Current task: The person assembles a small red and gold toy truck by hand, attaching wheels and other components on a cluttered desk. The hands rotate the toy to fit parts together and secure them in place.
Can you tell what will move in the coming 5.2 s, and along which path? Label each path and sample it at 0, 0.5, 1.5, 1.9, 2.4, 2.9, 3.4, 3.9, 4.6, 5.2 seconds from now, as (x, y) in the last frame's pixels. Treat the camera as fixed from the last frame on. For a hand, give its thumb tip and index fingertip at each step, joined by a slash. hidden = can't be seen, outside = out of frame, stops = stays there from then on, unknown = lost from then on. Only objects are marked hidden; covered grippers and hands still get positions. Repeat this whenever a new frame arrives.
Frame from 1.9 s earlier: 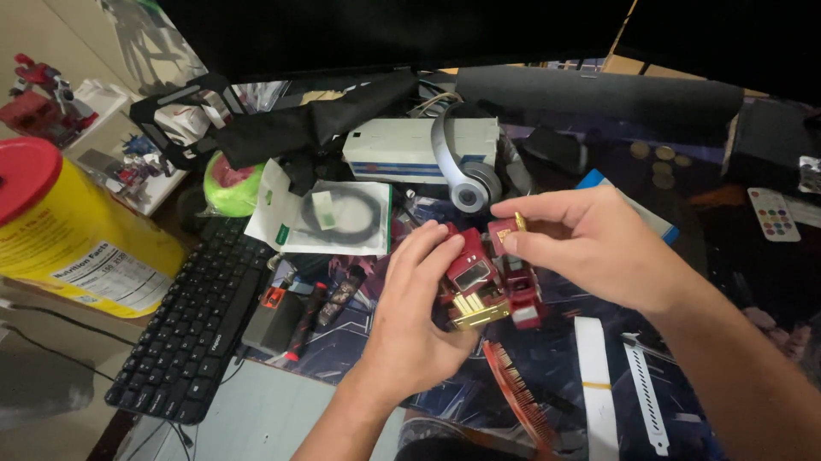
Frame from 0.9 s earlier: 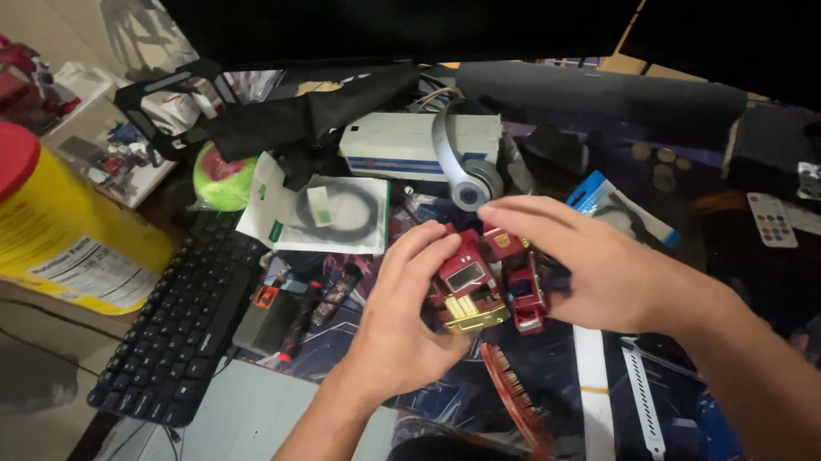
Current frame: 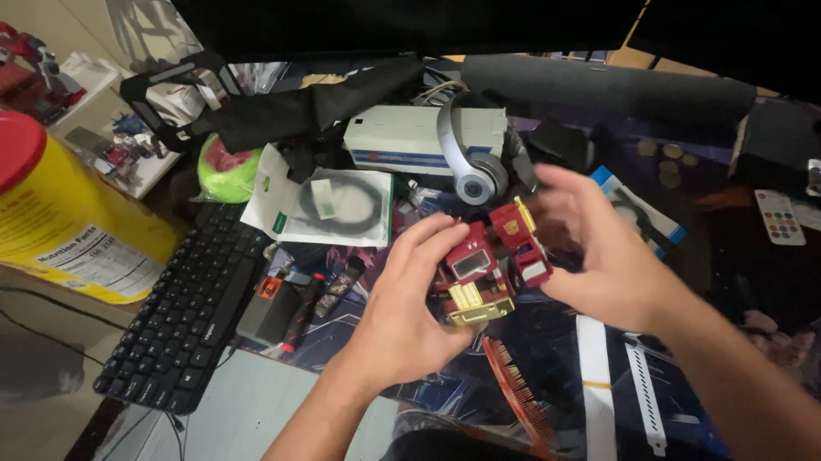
red and gold toy truck: (482, 270) (483, 252) (501, 248) (492, 201) (525, 126) (509, 135) (500, 137) (502, 136) (503, 138) (509, 137)
left hand: (480, 321)/(463, 226) (492, 308)/(462, 207) (520, 310)/(486, 200) (525, 251)/(438, 195) (507, 143)/(497, 121) (488, 162)/(482, 138) (477, 160)/(473, 142) (475, 160)/(473, 141) (478, 161)/(476, 140) (486, 157)/(483, 137)
right hand: (526, 279)/(536, 181) (538, 265)/(523, 250) (538, 267)/(532, 245) (527, 242)/(529, 190) (555, 160)/(557, 127) (540, 174)/(542, 148) (537, 181)/(546, 143) (520, 198)/(544, 143) (520, 199)/(527, 160) (534, 186)/(530, 153)

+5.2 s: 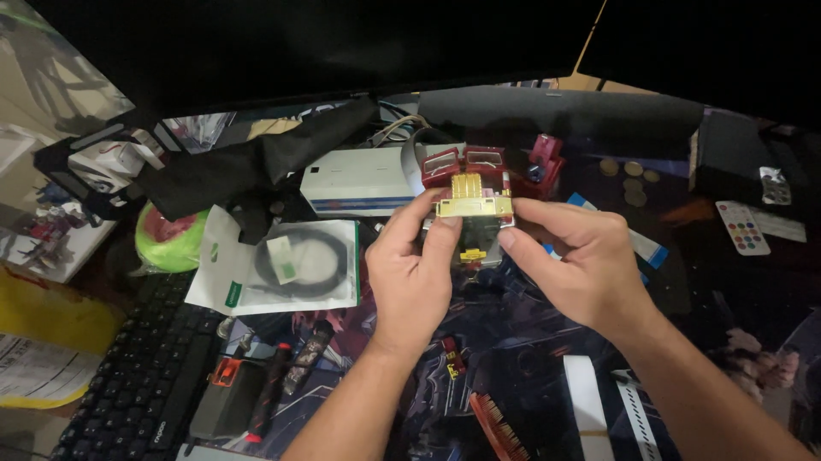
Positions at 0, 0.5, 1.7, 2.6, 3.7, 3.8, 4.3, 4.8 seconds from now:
red and gold toy truck: (475, 188) (475, 190) (499, 302) (493, 344) (482, 332) (482, 332) (474, 324) (479, 292)
left hand: (452, 213)/(447, 189) (453, 217)/(448, 193) (501, 314)/(505, 254) (495, 353)/(484, 295) (472, 337)/(467, 278) (476, 338)/(471, 280) (472, 332)/(440, 263) (476, 343)/(472, 318)
right hand: (507, 238)/(498, 202) (518, 236)/(503, 214) (535, 324)/(518, 297) (517, 353)/(507, 343) (517, 374)/(516, 337) (516, 375)/(517, 335) (512, 371)/(509, 326) (509, 339)/(514, 300)

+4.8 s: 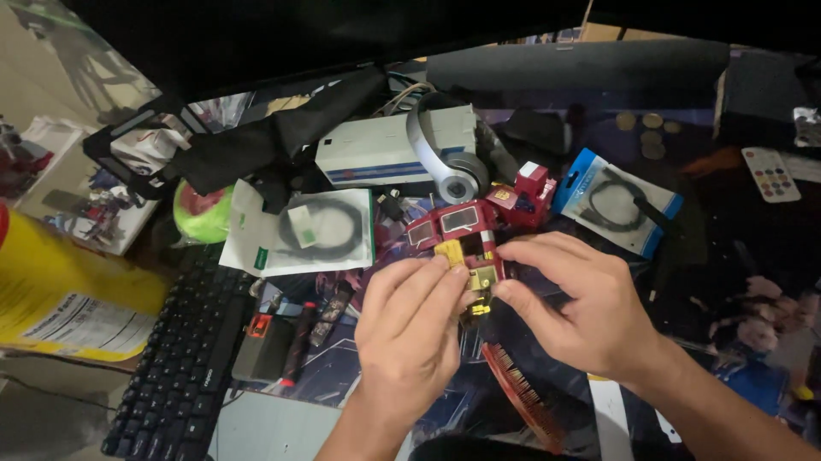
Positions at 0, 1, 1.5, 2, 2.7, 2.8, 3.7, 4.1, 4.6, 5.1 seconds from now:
red and gold toy truck: (471, 243) (469, 241) (468, 241) (473, 242) (480, 245) (480, 247) (477, 251) (482, 255) (482, 257) (484, 263)
left hand: (468, 290)/(460, 264) (470, 312)/(471, 283) (466, 300)/(465, 276) (466, 304)/(468, 278) (475, 300)/(476, 280) (479, 302)/(477, 284) (470, 305)/(471, 288) (470, 310)/(472, 294) (470, 312)/(470, 295) (477, 318)/(475, 306)
right hand: (502, 287)/(506, 250) (512, 274)/(509, 245) (513, 281)/(518, 248) (525, 288)/(523, 246) (529, 296)/(508, 251) (526, 294)/(507, 255) (520, 303)/(516, 289) (572, 245)/(576, 176) (558, 248)/(531, 211) (553, 200)/(514, 217)

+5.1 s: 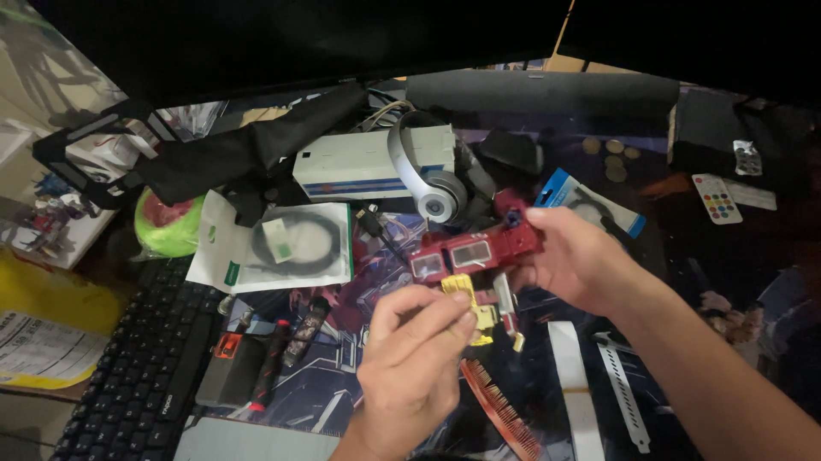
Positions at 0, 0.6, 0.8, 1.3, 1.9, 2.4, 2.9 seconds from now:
red and gold toy truck: (473, 273) (472, 273) (476, 271) (463, 270) (436, 268) (373, 279) (373, 273)
left hand: (470, 326)/(471, 313) (466, 324)/(467, 308) (480, 335)/(466, 306) (446, 280)/(432, 229) (408, 275)/(391, 223) (425, 334)/(377, 290) (395, 331)/(384, 292)
right hand: (535, 213)/(497, 229) (546, 239)/(515, 244) (540, 255)/(514, 233) (507, 283)/(497, 244) (480, 294)/(445, 233) (432, 304)/(389, 260) (429, 302)/(390, 252)

